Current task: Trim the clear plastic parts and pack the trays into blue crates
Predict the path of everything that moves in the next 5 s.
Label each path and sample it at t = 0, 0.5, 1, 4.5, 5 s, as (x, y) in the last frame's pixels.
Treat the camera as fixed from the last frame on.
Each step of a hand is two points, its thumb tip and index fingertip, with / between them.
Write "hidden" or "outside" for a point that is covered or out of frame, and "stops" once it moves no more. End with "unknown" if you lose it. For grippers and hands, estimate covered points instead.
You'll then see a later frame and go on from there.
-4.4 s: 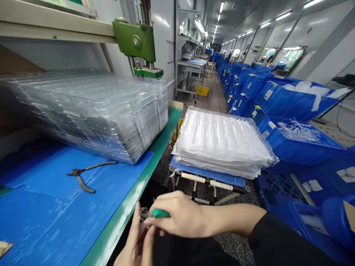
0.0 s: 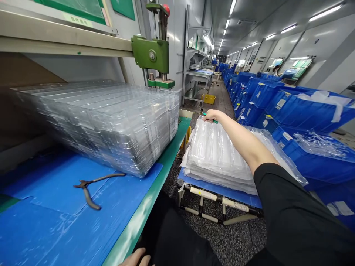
green-handled trimming knife: (209, 117) (204, 115) hidden (91, 232) (91, 232)
right hand: (198, 119)/(201, 120) (196, 112)/(199, 117) unknown

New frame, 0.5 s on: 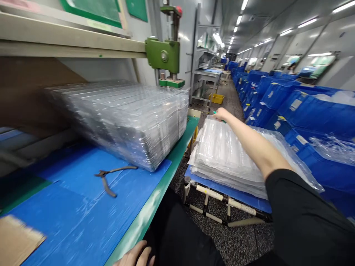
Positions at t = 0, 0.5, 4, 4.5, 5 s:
green-handled trimming knife: (217, 114) hidden (111, 213) stops

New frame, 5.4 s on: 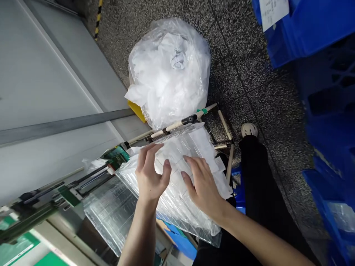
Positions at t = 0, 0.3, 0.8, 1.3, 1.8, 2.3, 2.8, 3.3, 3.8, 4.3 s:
left hand: (168, 160)/(166, 147) (172, 143)/(180, 137) (175, 117)/(187, 125) (187, 117)/(193, 118) (196, 117)/(198, 118) (187, 128)/(194, 123) (183, 129)/(193, 121) (182, 128)/(193, 119) (184, 124)/(195, 115) (186, 121)/(195, 116)
right hand: (184, 173)/(180, 157) (185, 174)/(182, 154) (193, 162)/(197, 144) (191, 164)/(196, 145) (196, 164)/(197, 148) (212, 133)/(205, 129) (205, 139)/(204, 127) (202, 151)/(197, 149) (208, 145)/(212, 119) (197, 150)/(200, 120)

